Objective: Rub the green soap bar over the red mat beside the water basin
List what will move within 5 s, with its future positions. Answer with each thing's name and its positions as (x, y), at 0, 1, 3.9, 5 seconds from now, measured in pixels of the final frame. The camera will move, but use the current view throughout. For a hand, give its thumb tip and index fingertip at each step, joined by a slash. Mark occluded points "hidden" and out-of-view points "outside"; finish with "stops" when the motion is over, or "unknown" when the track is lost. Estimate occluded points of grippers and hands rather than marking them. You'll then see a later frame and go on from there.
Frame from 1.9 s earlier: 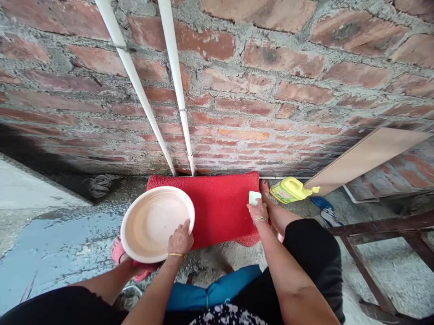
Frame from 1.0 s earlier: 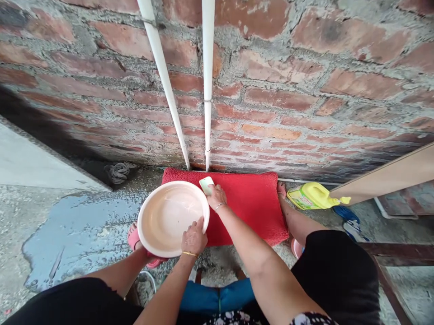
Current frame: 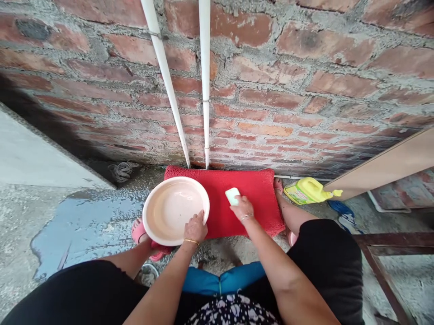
green soap bar: (233, 196) (246, 209) (227, 207) (204, 173)
left hand: (204, 224)/(203, 212) (210, 220)/(205, 209) (196, 212)/(197, 210) (203, 225)/(203, 210)
right hand: (232, 208)/(235, 199) (240, 216)/(247, 212) (224, 216)/(229, 208) (202, 182)/(205, 174)

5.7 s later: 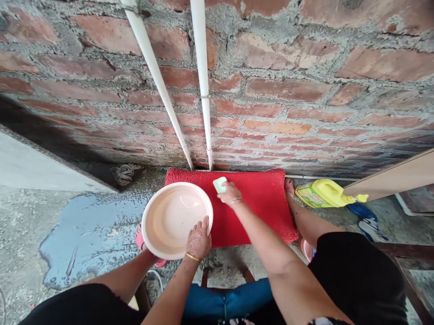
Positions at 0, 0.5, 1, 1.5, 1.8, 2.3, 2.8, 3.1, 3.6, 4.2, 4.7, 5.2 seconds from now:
green soap bar: (220, 185) (280, 197) (223, 184) (247, 195) (219, 203) (217, 215) (244, 222) (225, 230) (216, 228) (228, 227) (258, 224) (278, 225)
left hand: (206, 233)/(206, 217) (206, 233)/(206, 217) (206, 232)/(206, 216) (206, 234)/(206, 217) (206, 235)/(206, 217) (207, 234)/(206, 217) (212, 237)/(210, 220) (214, 242)/(210, 225) (210, 229)/(209, 226) (215, 225)/(207, 218) stops
right hand: (218, 196)/(221, 186) (273, 200)/(280, 197) (223, 195)/(224, 185) (241, 202)/(248, 195) (218, 214)/(221, 205) (214, 226)/(219, 217) (237, 227)/(244, 224) (219, 239)/(225, 234) (211, 238)/(216, 232) (226, 241)/(231, 233) (254, 233)/(259, 228) (273, 232)/(278, 227)

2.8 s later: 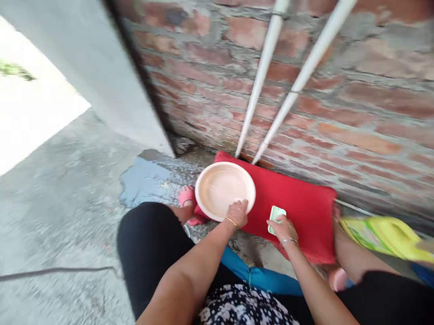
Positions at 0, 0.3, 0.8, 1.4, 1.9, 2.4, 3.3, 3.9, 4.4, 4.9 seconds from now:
green soap bar: (277, 218) (255, 217) (249, 211) (260, 215) (290, 225) (313, 235) hidden hidden (255, 209) (281, 218)
left hand: (245, 216)/(245, 202) (246, 221)/(245, 206) (247, 208)/(244, 206) (251, 207)/(244, 200) (252, 207)/(245, 200) (252, 207)/(245, 200) (253, 209)/(246, 203) (254, 216)/(249, 211) (249, 214)/(242, 207) (244, 217)/(243, 205)
right hand: (269, 219)/(275, 220) (249, 222)/(254, 221) (242, 217)/(247, 215) (255, 226)/(261, 221) (284, 232)/(289, 230) (304, 239)/(311, 238) unknown

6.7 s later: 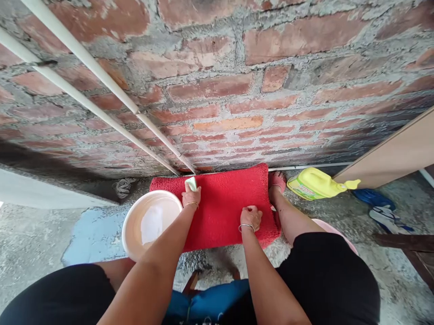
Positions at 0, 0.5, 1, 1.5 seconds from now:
green soap bar: (191, 185) (222, 183) (246, 191) (221, 201)
left hand: (200, 186)/(187, 183) (229, 188)/(219, 180) (252, 197)/(243, 187) (227, 209)/(217, 199)

